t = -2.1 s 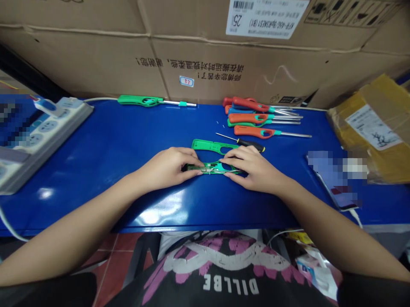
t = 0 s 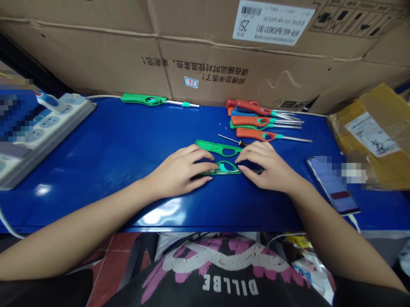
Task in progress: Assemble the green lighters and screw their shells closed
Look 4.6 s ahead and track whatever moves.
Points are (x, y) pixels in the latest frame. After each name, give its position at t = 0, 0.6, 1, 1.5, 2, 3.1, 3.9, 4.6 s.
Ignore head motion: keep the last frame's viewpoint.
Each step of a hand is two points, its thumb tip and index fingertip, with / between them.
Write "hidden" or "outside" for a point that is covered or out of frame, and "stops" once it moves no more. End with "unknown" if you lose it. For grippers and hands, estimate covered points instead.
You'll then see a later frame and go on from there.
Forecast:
left hand: (211, 178)/(218, 169) (210, 174)/(220, 172) (207, 173)/(218, 170) (208, 172)/(218, 169) (208, 172)/(218, 169) (206, 172)/(213, 162) (201, 171)/(201, 166) (204, 170)/(208, 167)
right hand: (241, 167)/(237, 166) (242, 170)/(239, 171) (241, 169)/(237, 172) (238, 166)/(236, 169) (234, 165)/(232, 163) (240, 164)/(237, 164) (242, 162)/(238, 160) (235, 167)/(232, 158)

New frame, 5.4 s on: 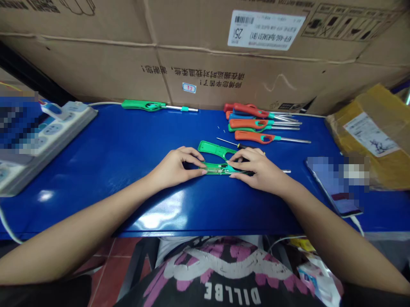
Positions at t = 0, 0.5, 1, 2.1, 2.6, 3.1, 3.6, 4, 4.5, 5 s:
green lighter shell cover: (218, 150) (220, 149) (227, 149) (224, 166) (224, 167) (222, 166) (221, 167) (220, 163) stops
left hand: (207, 172)/(207, 169) (208, 175)/(212, 166) (204, 165)/(214, 150) (209, 175)/(213, 163) (209, 176)/(213, 164) (204, 173)/(211, 161) (208, 174)/(211, 169) (207, 171)/(209, 167) (208, 153)/(212, 160) (211, 171)/(215, 162)
right hand: (231, 176)/(225, 168) (241, 161)/(238, 160) (246, 150)/(246, 152) (235, 175)/(229, 163) (232, 176)/(228, 163) (230, 174)/(225, 162) (234, 171)/(231, 169) (235, 168)/(231, 163) (232, 176)/(226, 162) (234, 172)/(226, 165)

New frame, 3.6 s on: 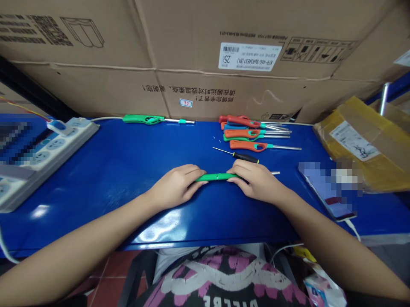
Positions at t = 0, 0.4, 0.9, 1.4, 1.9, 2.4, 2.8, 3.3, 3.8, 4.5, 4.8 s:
green lighter body with metal nozzle: (221, 178) (220, 174) (219, 176) (219, 175) (218, 172) (216, 171) (216, 180) (216, 172) (214, 175) (221, 175) (225, 176)
green lighter shell cover: (218, 176) (217, 172) (215, 173) (214, 173) (212, 169) (211, 169) (211, 178) (211, 169) (210, 172) (217, 172) (221, 173)
black and yellow screwdriver: (239, 155) (239, 155) (239, 155) (239, 155) (239, 155) (239, 155) (239, 155) (239, 155) (238, 155) (242, 149) (243, 147)
left hand: (205, 183)/(209, 178) (204, 180)/(206, 176) (204, 163)/(208, 169) (208, 179)/(212, 171) (203, 171)/(207, 166) (203, 169)/(205, 165) (208, 185)/(212, 176) (204, 173)/(206, 163) (203, 175)/(206, 167) (200, 178)/(204, 170) (203, 180)/(206, 172)
right hand: (230, 179)/(227, 177) (231, 176)/(227, 171) (228, 184)/(222, 170) (230, 180)/(222, 173) (230, 179)/(225, 170) (229, 177)/(222, 169) (218, 186)/(213, 179) (225, 179)/(220, 171) (239, 157)/(238, 154) (241, 154)/(240, 147) (240, 151)/(239, 144)

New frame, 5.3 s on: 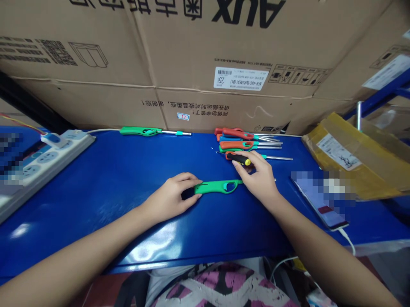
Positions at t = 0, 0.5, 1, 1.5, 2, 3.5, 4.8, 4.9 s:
green lighter body with metal nozzle: (222, 188) (225, 191) (225, 193) (224, 192) (224, 192) (223, 196) stops
green lighter shell cover: (218, 186) (221, 188) (221, 191) (220, 190) (220, 190) (219, 195) stops
black and yellow screwdriver: (237, 158) (244, 160) (239, 165) (233, 168) (235, 169) (223, 181) (218, 184) (219, 183)
tiny metal screw: (217, 153) (215, 163) (205, 180) (203, 183) (203, 185) (206, 194) (203, 198) (204, 198)
left hand: (201, 194)/(205, 184) (204, 199)/(208, 186) (206, 193)/(207, 184) (201, 187)/(204, 185) (201, 188)/(203, 187) (209, 208)/(212, 184) (208, 204)/(213, 191) (207, 204)/(213, 192)
right hand: (235, 162)/(233, 154) (246, 157)/(246, 156) (249, 154)/(243, 159) (242, 157)/(237, 161) (244, 157)/(239, 162) (226, 166)/(226, 167) (218, 174)/(220, 174) (218, 174)/(220, 173)

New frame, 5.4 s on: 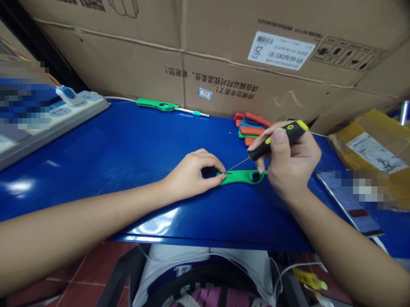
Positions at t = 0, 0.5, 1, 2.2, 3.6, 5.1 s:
black and yellow screwdriver: (263, 149) (257, 152) (258, 152) (249, 152) (255, 158) (250, 158)
left hand: (225, 177)/(226, 175) (227, 180)/(229, 179) (225, 185)/(231, 173) (224, 185)/(232, 169) (226, 186)/(235, 171) (225, 186)/(234, 175)
right hand: (276, 129)/(266, 135) (267, 135)/(259, 139) (267, 134)/(262, 139) (245, 156)/(253, 125) (269, 141)/(255, 130) (251, 157)/(251, 136)

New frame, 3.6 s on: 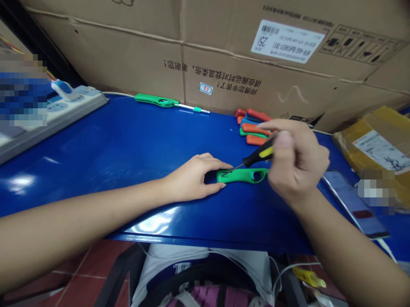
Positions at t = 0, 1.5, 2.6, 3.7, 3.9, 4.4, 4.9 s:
black and yellow screwdriver: (257, 157) (252, 157) (255, 163) (251, 156) (247, 155) (245, 153) (249, 151)
right hand: (273, 139)/(257, 127) (252, 155)/(252, 133) (259, 173)/(262, 132) (246, 164)/(250, 127) (255, 160)/(251, 121) (251, 161)/(247, 130) (255, 155)/(257, 123)

